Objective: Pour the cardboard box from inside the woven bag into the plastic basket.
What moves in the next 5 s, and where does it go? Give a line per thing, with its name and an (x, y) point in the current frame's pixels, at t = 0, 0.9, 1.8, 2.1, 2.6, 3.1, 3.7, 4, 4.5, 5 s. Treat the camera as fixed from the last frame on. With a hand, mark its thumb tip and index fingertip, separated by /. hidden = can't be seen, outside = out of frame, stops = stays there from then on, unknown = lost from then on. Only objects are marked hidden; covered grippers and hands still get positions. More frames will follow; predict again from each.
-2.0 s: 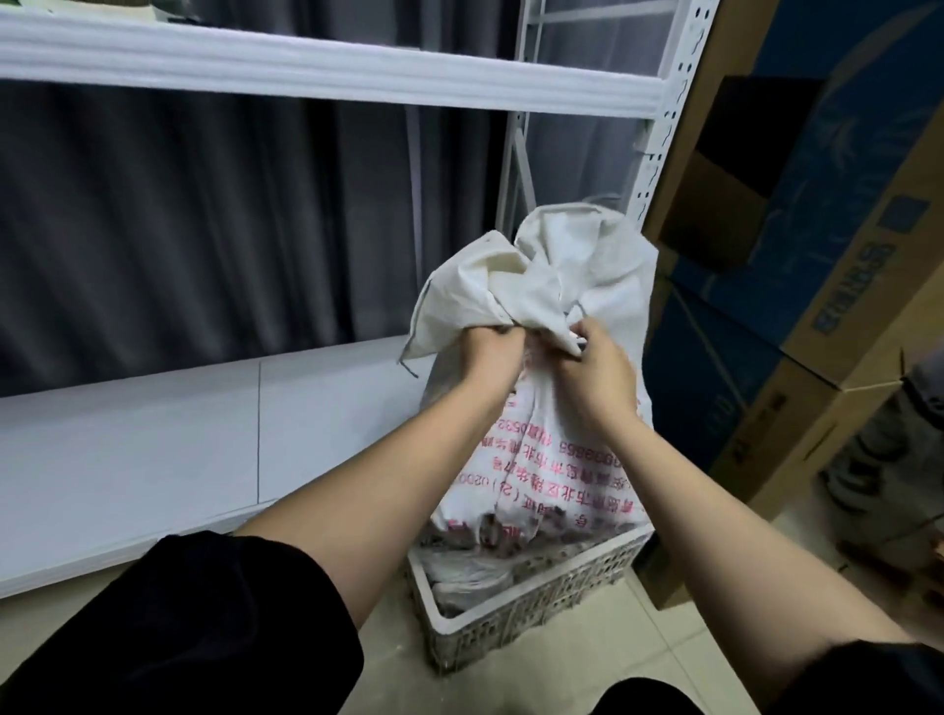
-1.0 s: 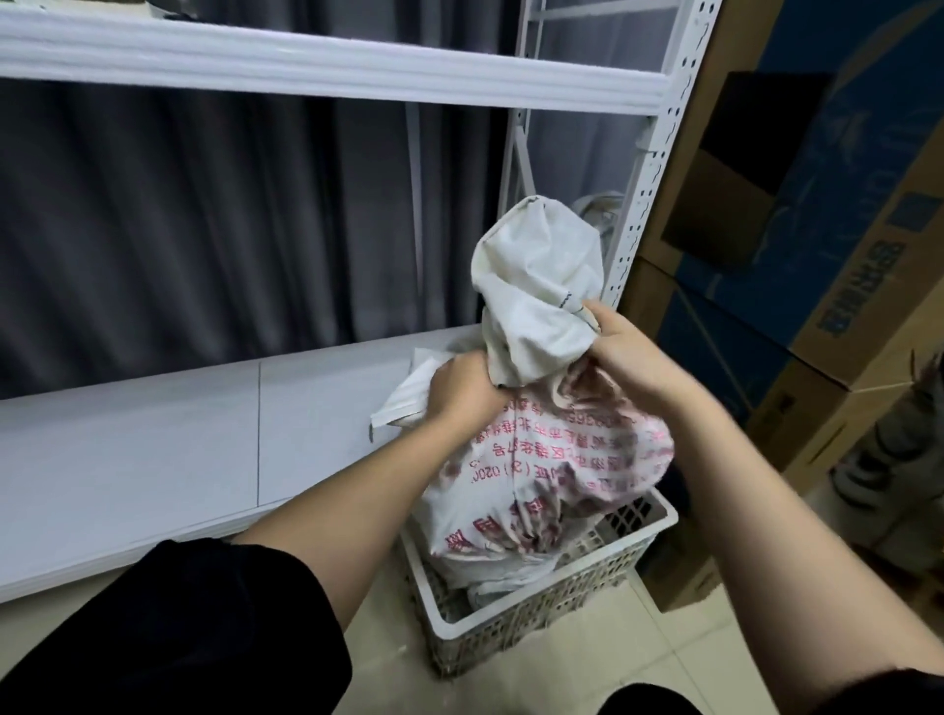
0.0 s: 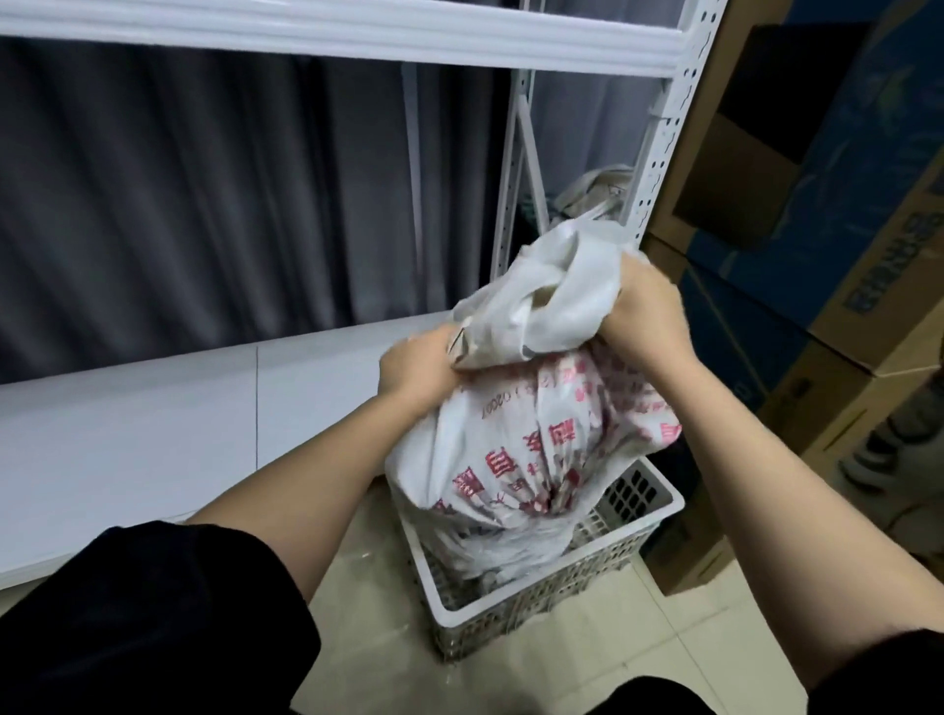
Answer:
white woven bag with red print: (528, 405) (541, 369) (548, 409) (545, 418) (546, 396) (548, 383) (526, 391) (519, 385) (516, 393) (518, 394)
left hand: (469, 352)/(457, 337) (460, 293)/(445, 278) (513, 373)/(495, 358) (527, 324)/(514, 314) (519, 361)/(468, 284) (465, 360)/(470, 363) (450, 307)/(455, 320) (434, 337)/(447, 328) (437, 349)/(445, 346) (438, 361)/(443, 357)
right hand: (583, 280)/(580, 277) (616, 201)/(608, 221) (527, 306)/(535, 260) (573, 385)/(608, 282) (620, 276)/(614, 282) (580, 296)/(565, 271) (620, 313)/(630, 306) (623, 322)/(628, 315) (623, 323)/(631, 314) (629, 334)/(635, 329)

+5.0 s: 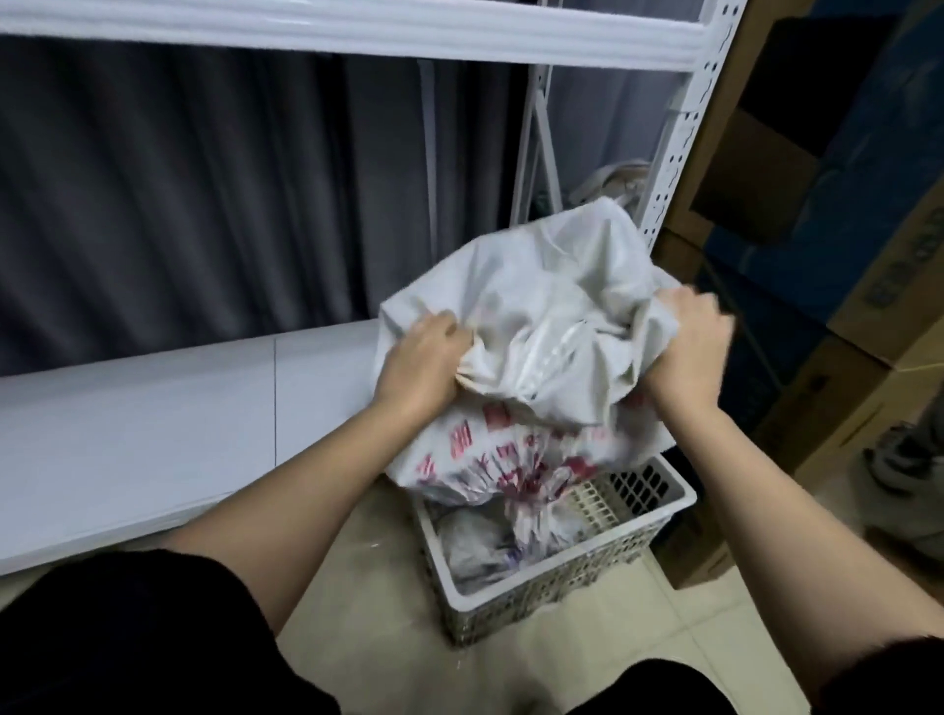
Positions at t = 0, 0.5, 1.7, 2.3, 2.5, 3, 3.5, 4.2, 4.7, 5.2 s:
white woven bag with red print: (534, 383) (543, 404) (510, 459) (558, 363) (562, 385) (570, 392) (567, 379) (557, 375) (565, 337) (579, 307)
left hand: (456, 350)/(460, 346) (465, 353)/(472, 348) (472, 392)/(477, 382) (507, 269)/(496, 246) (507, 287)/(504, 272) (515, 287)/(513, 275) (507, 264)/(507, 256) (501, 270)/(512, 267) (500, 261)/(511, 245) (491, 243)/(494, 217)
right hand: (644, 326)/(650, 321) (641, 319)/(669, 314) (572, 441)/(551, 399) (682, 259)/(685, 257) (671, 284)/(675, 283) (682, 283)/(688, 288) (686, 257)/(686, 261) (639, 442)/(646, 445) (510, 494)/(490, 495) (530, 498)/(523, 505)

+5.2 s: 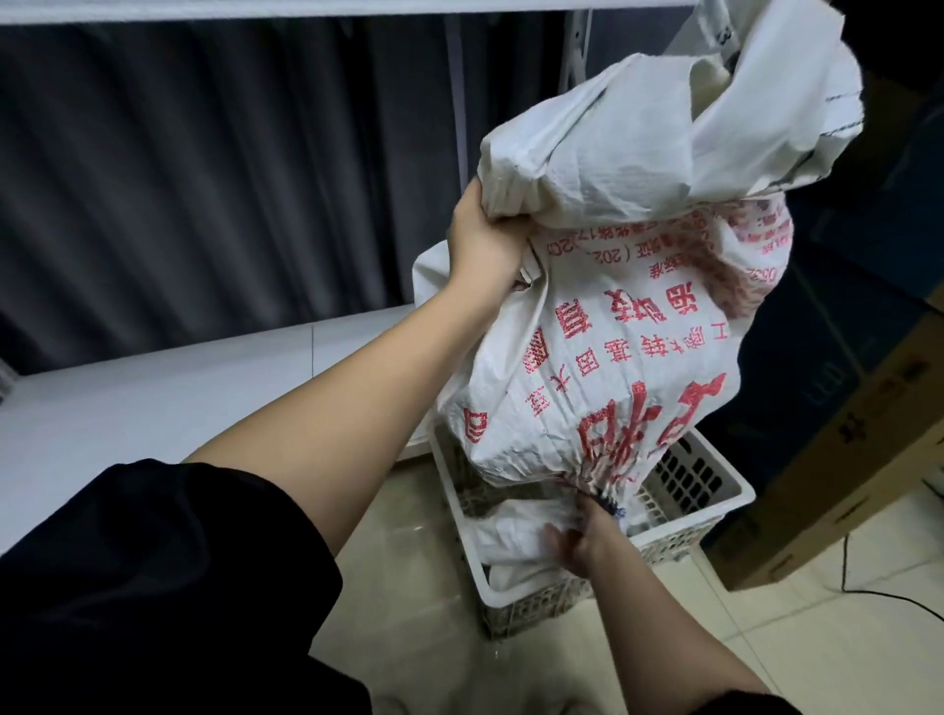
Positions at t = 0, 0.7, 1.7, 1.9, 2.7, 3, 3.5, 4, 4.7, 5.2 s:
white woven bag with red print: (619, 288) (576, 284) (565, 293) (578, 294) (582, 302) (561, 307) (574, 323) (557, 371) (588, 319) (630, 283)
left hand: (517, 219)/(520, 189) (446, 174)/(476, 181) (464, 205)/(482, 190) (483, 207)/(500, 190) (492, 199)/(500, 189) (467, 216)/(469, 202) (467, 230)/(479, 208) (540, 270)/(572, 256) (513, 240)/(503, 213) (526, 166)/(539, 144)
right hand: (566, 493)/(559, 501) (645, 495)/(638, 489) (527, 467)/(529, 471) (498, 516)/(497, 526) (577, 479)/(594, 448) (628, 451)/(625, 451) (725, 377)/(756, 341) (598, 371)/(609, 292) (705, 195)/(694, 194) unknown

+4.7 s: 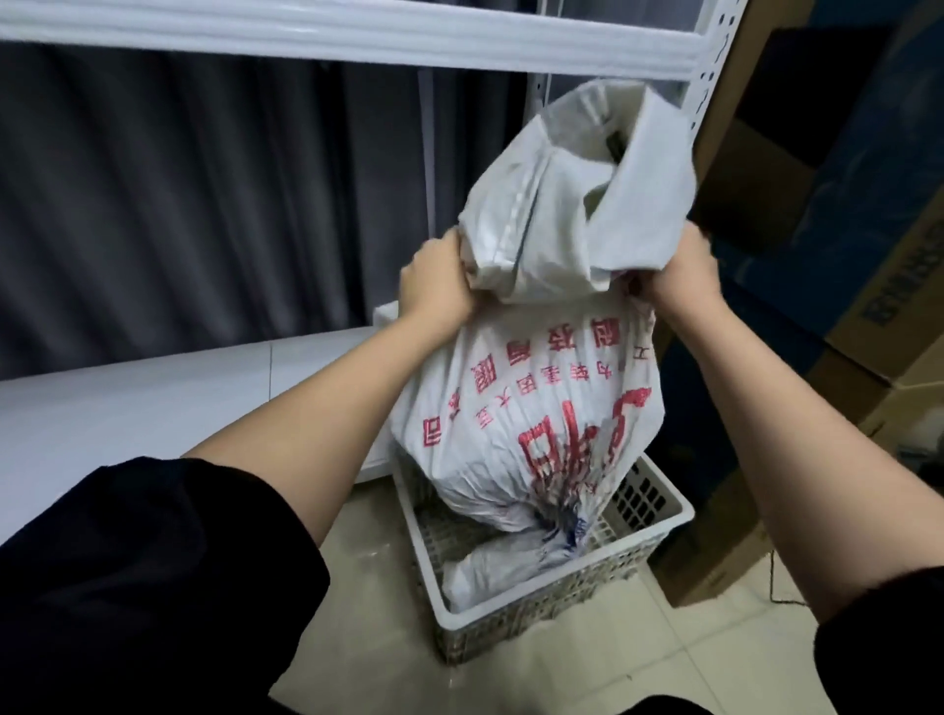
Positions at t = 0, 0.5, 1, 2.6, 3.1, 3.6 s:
white woven bag with red print: (543, 346) (580, 315) (567, 329) (563, 388) (537, 371) (533, 405)
left hand: (476, 271)/(467, 247) (489, 207)/(500, 188) (499, 199)/(512, 187) (516, 339)/(514, 288) (553, 312)/(567, 266) (583, 315)/(590, 318)

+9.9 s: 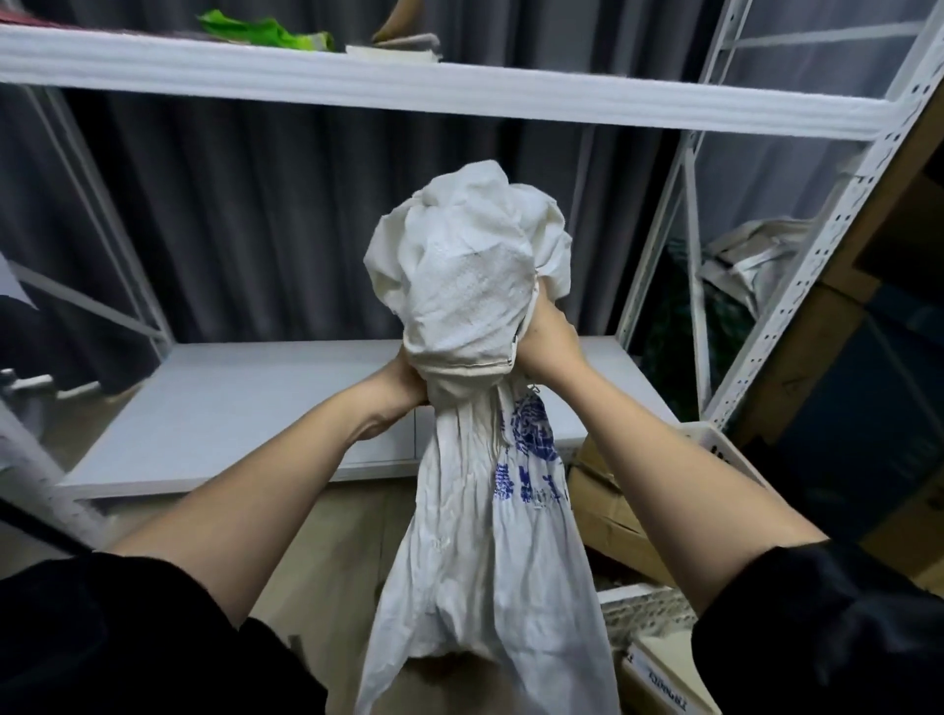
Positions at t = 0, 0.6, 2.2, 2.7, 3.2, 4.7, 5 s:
white woven bag with red print: (475, 398) (420, 426) (378, 478) (367, 493) stops
small plain cardboard box: hidden hidden (442, 595) (437, 588) (447, 580) (600, 493) (589, 524)
long taped cardboard box: (612, 523) (612, 523) (612, 523) (612, 523) (612, 523) (733, 487) (728, 519)
left hand: (471, 385)/(466, 338) (418, 373)/(402, 380) (355, 473)/(335, 501) unknown
right hand: (488, 319)/(513, 266) (416, 415)/(444, 339) (454, 585)/(463, 555) (429, 630)/(455, 575) (429, 617)/(474, 561) (731, 525)/(744, 477) (732, 534)/(734, 503)

